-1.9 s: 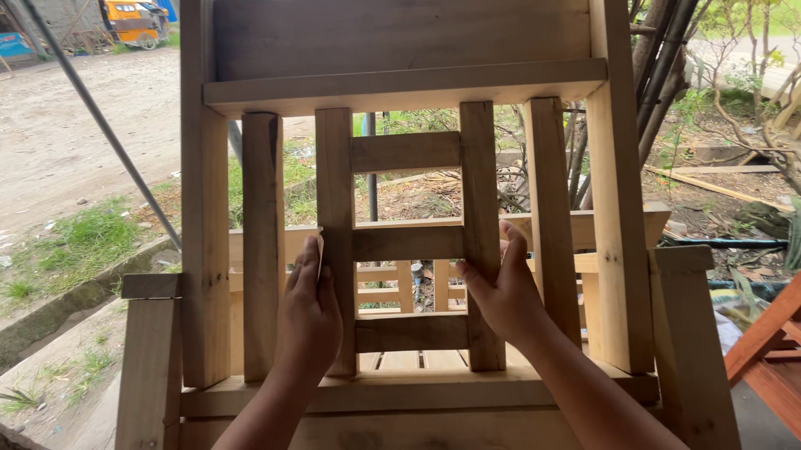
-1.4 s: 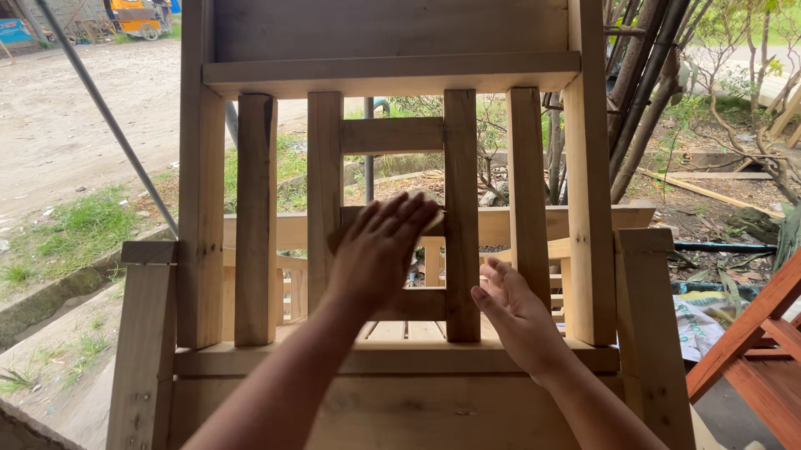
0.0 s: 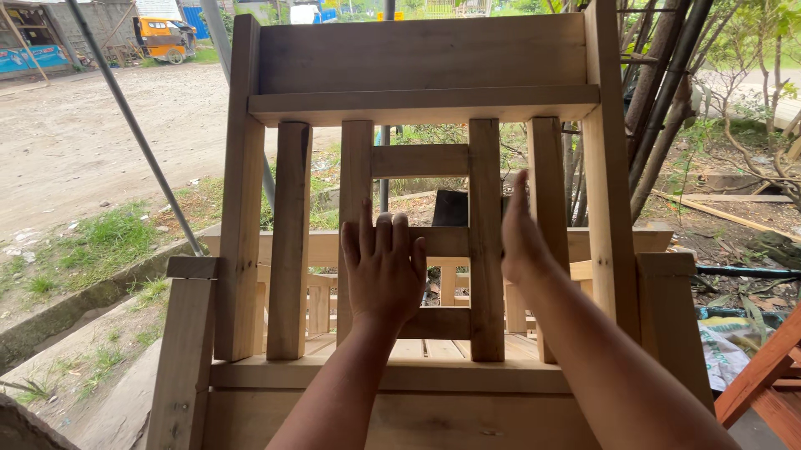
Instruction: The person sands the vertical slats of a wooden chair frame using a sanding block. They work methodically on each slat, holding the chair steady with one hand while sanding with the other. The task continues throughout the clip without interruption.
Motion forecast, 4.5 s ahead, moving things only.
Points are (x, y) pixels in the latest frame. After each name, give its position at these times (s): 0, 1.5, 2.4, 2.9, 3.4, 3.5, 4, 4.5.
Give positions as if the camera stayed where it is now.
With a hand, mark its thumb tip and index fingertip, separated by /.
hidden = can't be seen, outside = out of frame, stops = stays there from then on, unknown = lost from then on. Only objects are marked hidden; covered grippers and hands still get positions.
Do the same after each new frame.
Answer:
sandpaper sheet, tan and black: (466, 210) (463, 279) (490, 256) (491, 215) (512, 217) (513, 211) (515, 199) (509, 207)
left hand: (419, 240)/(398, 214) (417, 236)/(396, 212) (422, 240)/(400, 215) (428, 241)/(406, 216) (439, 239)/(418, 213) stops
right hand: (515, 185)/(497, 199) (477, 269)/(473, 275) (493, 234)/(487, 229) (497, 188)/(494, 193) (518, 176)/(512, 185) (518, 168)/(513, 178) (519, 174)/(515, 183) (516, 181)/(510, 184)

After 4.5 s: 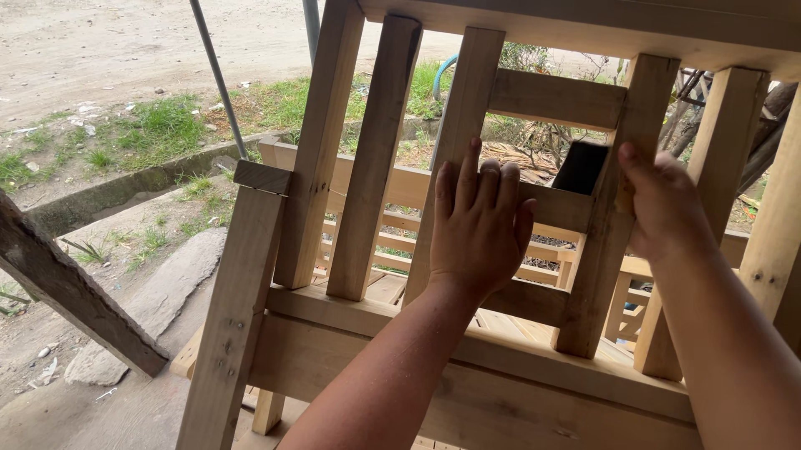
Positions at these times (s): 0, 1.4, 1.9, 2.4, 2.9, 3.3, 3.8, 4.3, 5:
sandpaper sheet, tan and black: (606, 179) (612, 178) (610, 172) (594, 231) (629, 116) (576, 239) (573, 223) (590, 129) (562, 210)
left hand: (527, 202)/(508, 166) (524, 202)/(506, 166) (523, 204)/(505, 167) (520, 205)/(503, 169) (519, 207)/(500, 173) (516, 205)/(497, 167) (511, 200)/(490, 165) (506, 205)/(487, 169) (505, 204)/(485, 166)
right hand: (627, 150)/(616, 151) (623, 152)/(611, 159) (625, 142)/(614, 151) (612, 184)/(605, 192) (669, 64)/(651, 77) (595, 205)/(591, 217) (593, 185)/(588, 208) (596, 108)/(618, 126) (569, 195)/(597, 201)

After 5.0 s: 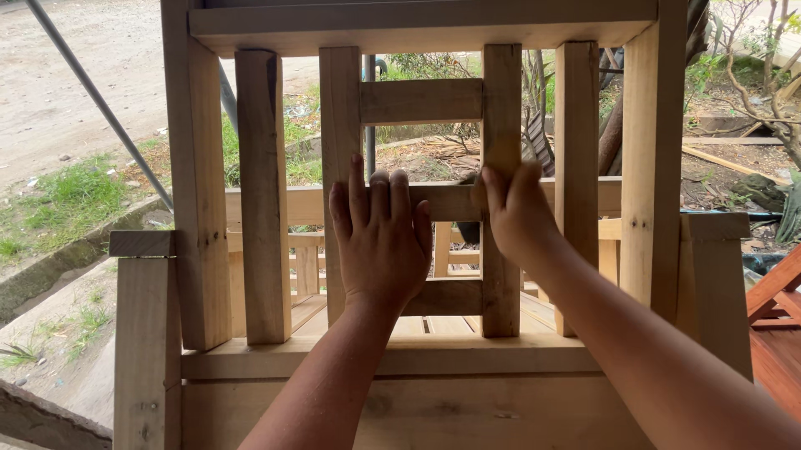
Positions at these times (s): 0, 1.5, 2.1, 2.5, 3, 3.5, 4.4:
sandpaper sheet, tan and black: (483, 194) (490, 277) (488, 236) (506, 187) (419, 223) (361, 209) (412, 192)
left hand: (421, 204)/(394, 172) (415, 202)/(391, 173) (418, 202)/(394, 161) (513, 247)/(481, 216) (384, 222)/(385, 197) (363, 217)/(326, 172) (424, 236)/(426, 167)
right hand: (485, 179)/(512, 179) (496, 299)/(519, 291) (478, 241)/(494, 233) (516, 177)/(527, 167) (463, 214)/(473, 210) (474, 244)/(518, 190) (509, 252)/(541, 210)

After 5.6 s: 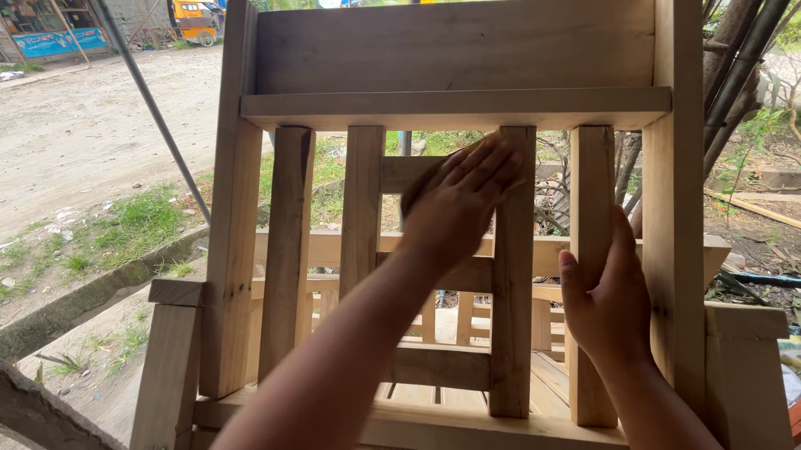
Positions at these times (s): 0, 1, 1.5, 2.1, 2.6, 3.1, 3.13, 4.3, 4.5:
sandpaper sheet, tan and black: (457, 175) (350, 214) (418, 251) (458, 337) (431, 329) (263, 330) (266, 324) (287, 282) (347, 295)
left hand: (495, 187)/(519, 154) (398, 217)/(415, 182) (462, 288)/(487, 255) (475, 400)/(496, 394) (466, 389)/(490, 380) (317, 330)/(335, 297) (319, 317)/(335, 286) (316, 281)/(329, 254) (372, 303)/(381, 275)
right hand: (566, 257)/(616, 207) (587, 244)/(624, 203) (568, 244)/(620, 199) (570, 242)/(620, 197) (578, 237)/(623, 199) (579, 240)/(625, 202) (579, 240)/(625, 201) (594, 232)/(598, 238) (605, 251)/(573, 259)

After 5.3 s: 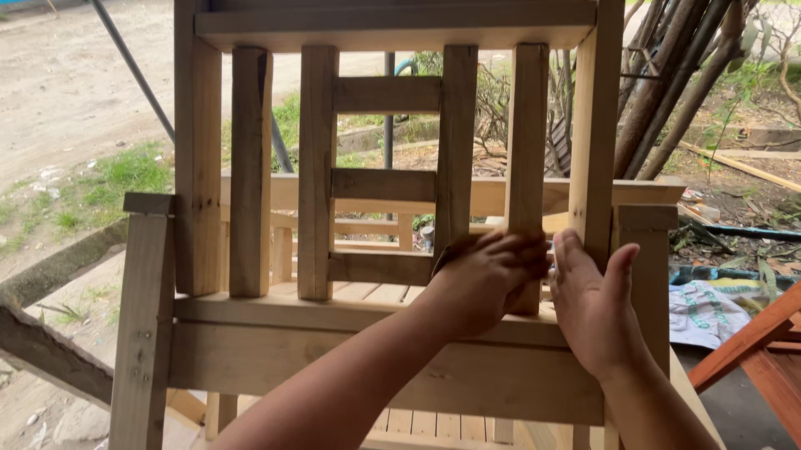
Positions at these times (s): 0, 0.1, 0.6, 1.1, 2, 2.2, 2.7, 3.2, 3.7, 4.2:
sandpaper sheet, tan and black: (479, 250) (455, 278) (504, 319) (302, 326) (185, 271) (195, 221) (191, 254) (184, 261) (186, 267) (196, 260)
left hand: (528, 286)/(548, 273) (501, 320)/(519, 312) (543, 369)/(573, 357) (337, 342)/(371, 325) (225, 263)/(231, 234) (247, 213)/(258, 189) (250, 267)/(256, 253) (241, 267)/(249, 262) (242, 282)/(243, 282) (230, 291)/(230, 303)
right hand: (639, 248)/(560, 233) (636, 243)/(563, 230) (653, 228)/(566, 222) (618, 236)/(573, 225) (410, 259)/(441, 194) (406, 258)/(435, 192) (410, 265)/(443, 199) (408, 263)/(443, 196) (405, 260)/(439, 194) (402, 256)/(436, 189)

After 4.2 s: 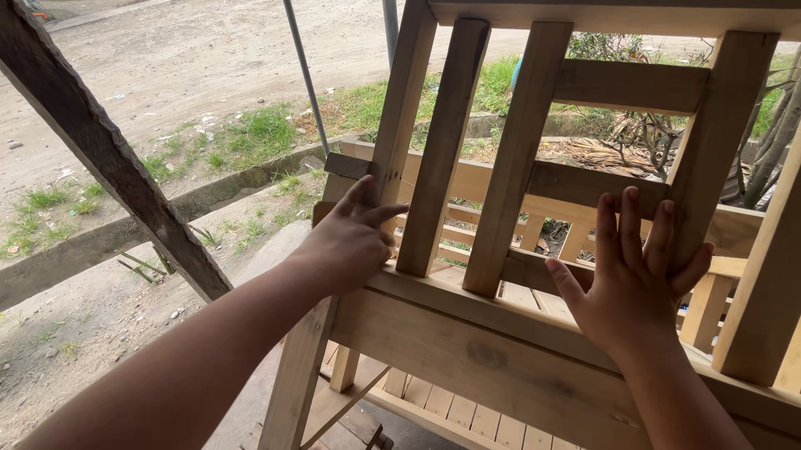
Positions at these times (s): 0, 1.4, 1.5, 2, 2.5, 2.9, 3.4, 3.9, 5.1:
sandpaper sheet, tan and black: (343, 222) (341, 218) (345, 218) (329, 216) (294, 221) (337, 211) (330, 218) (349, 223) (362, 155)
left hand: (367, 258)/(362, 270) (371, 256)/(368, 262) (370, 255)/(367, 263) (361, 257)/(363, 269) (338, 267)/(341, 268) (368, 248)/(377, 246) (378, 261)/(366, 272) (385, 258)/(363, 266) (406, 183)/(418, 174)
right hand: (552, 265)/(611, 199) (552, 266)/(610, 199) (551, 265)/(610, 200) (553, 262)/(609, 197) (550, 265)/(609, 196) (552, 265)/(609, 197) (552, 264)/(609, 199) (553, 264)/(612, 198) (557, 279)/(609, 215)

